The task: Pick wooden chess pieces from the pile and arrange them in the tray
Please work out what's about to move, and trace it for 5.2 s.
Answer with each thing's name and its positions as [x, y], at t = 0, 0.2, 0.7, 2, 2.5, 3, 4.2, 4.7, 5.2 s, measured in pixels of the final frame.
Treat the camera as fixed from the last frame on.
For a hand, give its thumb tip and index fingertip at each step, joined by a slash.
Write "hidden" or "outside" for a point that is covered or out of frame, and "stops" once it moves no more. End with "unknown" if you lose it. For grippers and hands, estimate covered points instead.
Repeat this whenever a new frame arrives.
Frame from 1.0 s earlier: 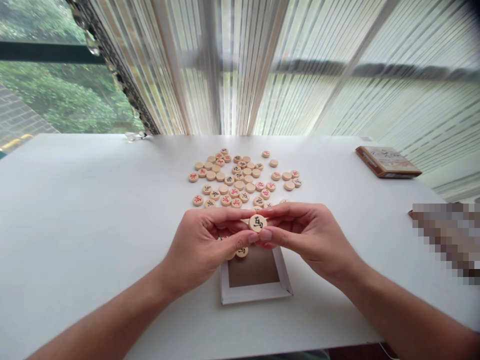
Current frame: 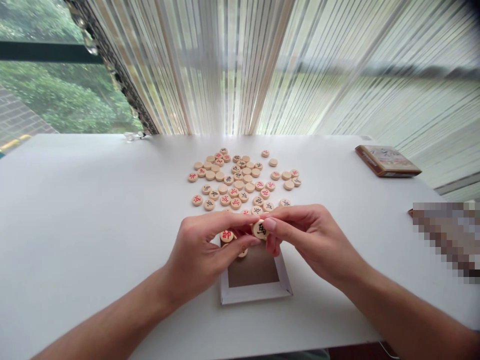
left hand: [255, 238]/[262, 221] [254, 236]/[259, 216] [256, 239]/[268, 227] [259, 242]/[268, 228] [253, 232]/[258, 214] [251, 233]/[255, 213] [254, 234]/[255, 212] [255, 230]/[255, 212] [257, 237]/[258, 216]
right hand: [259, 231]/[251, 224] [256, 241]/[248, 218] [253, 242]/[257, 235] [254, 235]/[253, 238] [256, 244]/[253, 213] [258, 241]/[257, 215] [256, 243]/[254, 213] [256, 242]/[253, 214] [259, 235]/[253, 230]

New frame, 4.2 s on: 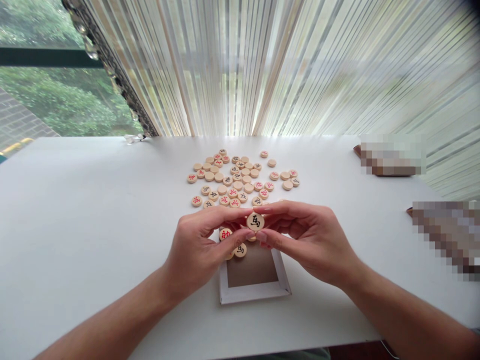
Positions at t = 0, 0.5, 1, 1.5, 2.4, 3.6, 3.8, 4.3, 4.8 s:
wooden chess piece with black horse character: [255, 222] [255, 221] [256, 226] [264, 238] [264, 238] [263, 241] [261, 235] [256, 237] [256, 240]
left hand: [252, 234]/[253, 212] [253, 230]/[253, 212] [256, 237]/[256, 216] [258, 244]/[271, 232] [256, 247]/[265, 234] [260, 248]/[266, 234] [260, 246]/[263, 228] [245, 232]/[256, 240] [240, 231]/[256, 236]
right hand: [254, 242]/[252, 213] [254, 242]/[251, 214] [256, 234]/[251, 230] [250, 257]/[265, 247] [249, 259]/[265, 248] [253, 251]/[265, 251] [257, 247]/[254, 239] [257, 247]/[253, 233] [260, 245]/[256, 242]

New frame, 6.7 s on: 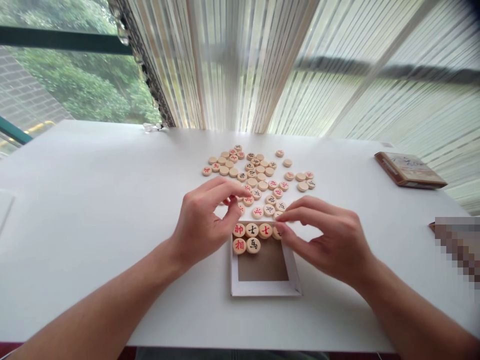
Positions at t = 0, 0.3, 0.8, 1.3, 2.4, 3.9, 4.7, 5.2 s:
wooden chess piece with red horse character: [289, 176] [289, 176] [289, 176] [289, 176] [289, 176] [295, 180] [270, 212] [266, 214]
left hand: [234, 200]/[250, 199] [230, 186]/[237, 185] [228, 183]/[232, 183] [229, 184]/[231, 183] [221, 181]/[225, 180] [225, 186]/[233, 187] [262, 216]/[264, 213] [266, 219]/[271, 218]
right hand: [280, 222]/[280, 227] [320, 176]/[316, 183] [320, 172]/[317, 181] [324, 172]/[319, 179] [310, 177]/[308, 187] [297, 182]/[291, 176] [267, 226]/[268, 207] [271, 228]/[263, 208]

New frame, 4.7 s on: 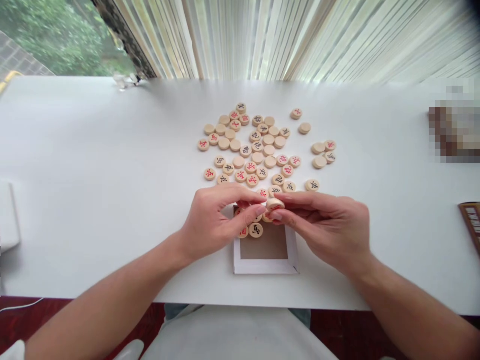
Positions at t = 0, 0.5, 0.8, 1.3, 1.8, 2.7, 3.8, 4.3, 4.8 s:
wooden chess piece with red horse character: [275, 205] [271, 211] [270, 211] [237, 171] [242, 177] [259, 190] [253, 190] stops
left hand: [266, 210]/[268, 206] [270, 215]/[276, 216] [269, 215]/[278, 216] [234, 170]/[236, 170] [242, 175]/[239, 175] [249, 189]/[252, 188] [250, 189]/[253, 187] [248, 190]/[250, 189] [247, 187]/[250, 185]
right hand: [271, 217]/[273, 198] [275, 221]/[268, 204] [275, 218]/[266, 207] [263, 229]/[262, 232] [248, 240]/[248, 231] [260, 228]/[257, 226] [249, 233]/[247, 231] [248, 229]/[245, 233] [262, 236]/[261, 235]

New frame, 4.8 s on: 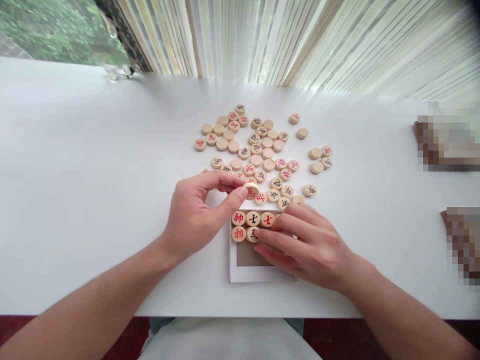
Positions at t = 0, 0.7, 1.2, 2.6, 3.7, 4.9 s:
wooden chess piece with red horse character: [251, 191] [252, 193] [272, 220] [281, 231] [285, 242] [283, 231]
left hand: [246, 189]/[249, 187] [251, 193]/[250, 192] [268, 220]/[272, 216] [268, 237]/[294, 223] [276, 246]/[292, 236] [276, 239]/[284, 223]
right hand: [260, 241]/[259, 239] [268, 236]/[267, 227] [274, 225]/[269, 218] [270, 261]/[278, 229] [278, 257]/[286, 248] [282, 245]/[285, 223]

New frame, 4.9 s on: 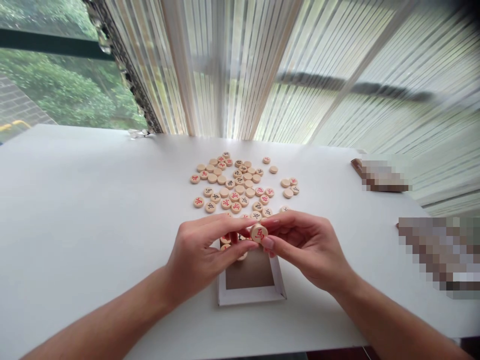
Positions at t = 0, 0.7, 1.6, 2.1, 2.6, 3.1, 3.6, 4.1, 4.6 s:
wooden chess piece with red horse character: [259, 234] [259, 236] [262, 244] [261, 245] [262, 251] [264, 250] [260, 241] [264, 247] [259, 261]
left hand: [256, 244]/[259, 226] [258, 243]/[264, 232] [264, 258]/[269, 245] [262, 258]/[264, 239] [262, 259]/[267, 245] [264, 262]/[268, 243] [255, 243]/[261, 241] [248, 241]/[264, 247] [233, 229]/[251, 232]
right hand: [260, 245]/[260, 227] [259, 248]/[256, 232] [252, 262]/[263, 258] [257, 264]/[262, 253] [255, 266]/[264, 259] [259, 255]/[262, 256] [262, 248]/[254, 244] [265, 255]/[261, 247] [262, 263]/[264, 272]

